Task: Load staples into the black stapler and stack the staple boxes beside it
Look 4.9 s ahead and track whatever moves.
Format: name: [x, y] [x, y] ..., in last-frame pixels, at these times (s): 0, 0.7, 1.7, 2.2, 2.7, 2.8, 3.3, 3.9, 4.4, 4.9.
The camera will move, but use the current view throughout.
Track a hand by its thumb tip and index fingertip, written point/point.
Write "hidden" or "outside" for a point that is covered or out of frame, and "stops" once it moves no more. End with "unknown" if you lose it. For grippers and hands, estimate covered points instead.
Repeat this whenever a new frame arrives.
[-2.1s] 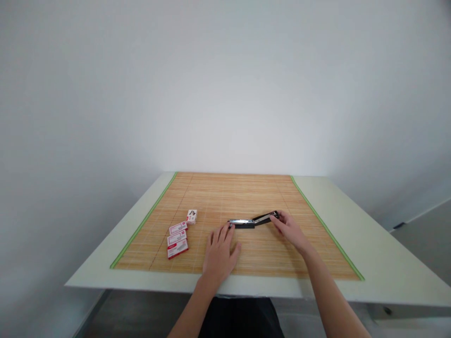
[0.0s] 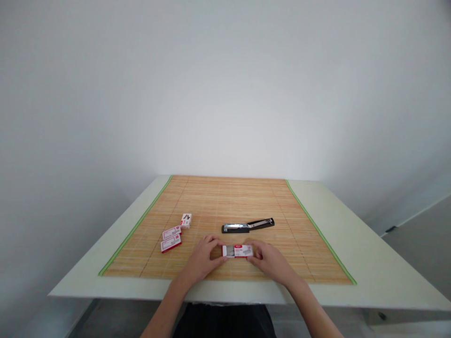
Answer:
black stapler: [248, 226] [248, 226] [248, 226] [248, 226] [248, 225] [248, 225] [250, 233] [250, 234] [250, 233] [233, 232]
red and white staple box with sliding tray: [241, 251] [230, 250] [244, 251] stops
silver strip of staples: hidden hidden hidden hidden [238, 240] [236, 232] [232, 233] [232, 232] hidden hidden
left hand: [226, 257]/[227, 247] [227, 258]/[227, 246] [226, 260]/[226, 246] [233, 258]/[233, 247] [230, 234]/[227, 224] [231, 236]/[229, 228] [233, 241]/[231, 232] stops
right hand: [250, 258]/[245, 247] [234, 253]/[236, 251] [258, 253]/[250, 242] [247, 256]/[245, 249] [242, 242]/[243, 242] [239, 236]/[240, 235] [235, 235]/[235, 233] [242, 240]/[241, 235] [266, 229]/[264, 226] [233, 238]/[236, 233]

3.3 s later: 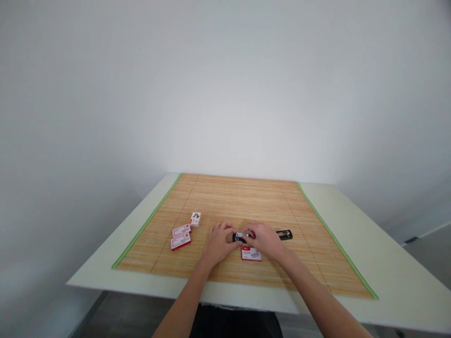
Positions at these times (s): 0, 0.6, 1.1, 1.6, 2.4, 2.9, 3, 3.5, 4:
black stapler: [261, 237] [262, 238] [261, 237] [243, 234] [266, 251] [262, 252] [256, 253] stops
red and white staple box with sliding tray: [251, 253] [251, 253] [251, 253] [251, 253] [249, 255] [242, 258] stops
left hand: [242, 243]/[241, 234] [242, 244]/[240, 233] [243, 244]/[240, 234] [242, 242]/[239, 235] [250, 261]/[254, 242] [244, 272]/[244, 250] [246, 272]/[247, 250] [248, 274]/[249, 250] [188, 242]/[181, 232]
right hand: [245, 237]/[245, 236] [253, 243]/[251, 238] [279, 234]/[276, 230] [243, 240]/[246, 235] [264, 237]/[264, 231] [261, 237]/[260, 231] [257, 237]/[256, 231] stops

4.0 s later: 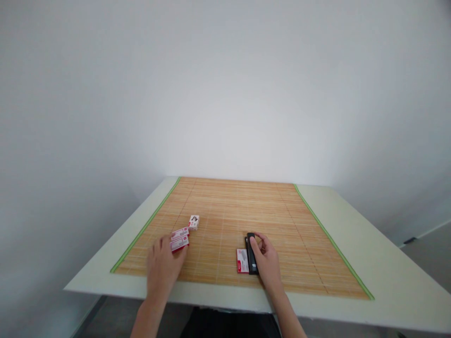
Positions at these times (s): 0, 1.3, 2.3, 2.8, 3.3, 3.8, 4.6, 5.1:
red and white staple box: [179, 243] [241, 258] [243, 260] [243, 260] hidden hidden hidden hidden
red and white staple box: [180, 233] [180, 233] [181, 233] [203, 253] [244, 260] stops
small white box with black picture: [194, 222] [194, 222] [194, 222] [194, 222] [194, 222] [194, 222] [199, 225] [240, 233]
left hand: [187, 244]/[180, 235] [242, 273]/[242, 251] [189, 236]/[185, 226] [206, 263]/[205, 243] [244, 276]/[248, 250] [248, 274]/[251, 250] [202, 231]/[203, 217] [237, 229]/[237, 222]
right hand: [255, 239]/[254, 235] [253, 240]/[252, 236] [253, 240]/[254, 236] [253, 241]/[254, 237] [253, 240]/[253, 237] [254, 240]/[253, 236] [254, 240]/[253, 235] [259, 249]/[259, 239]

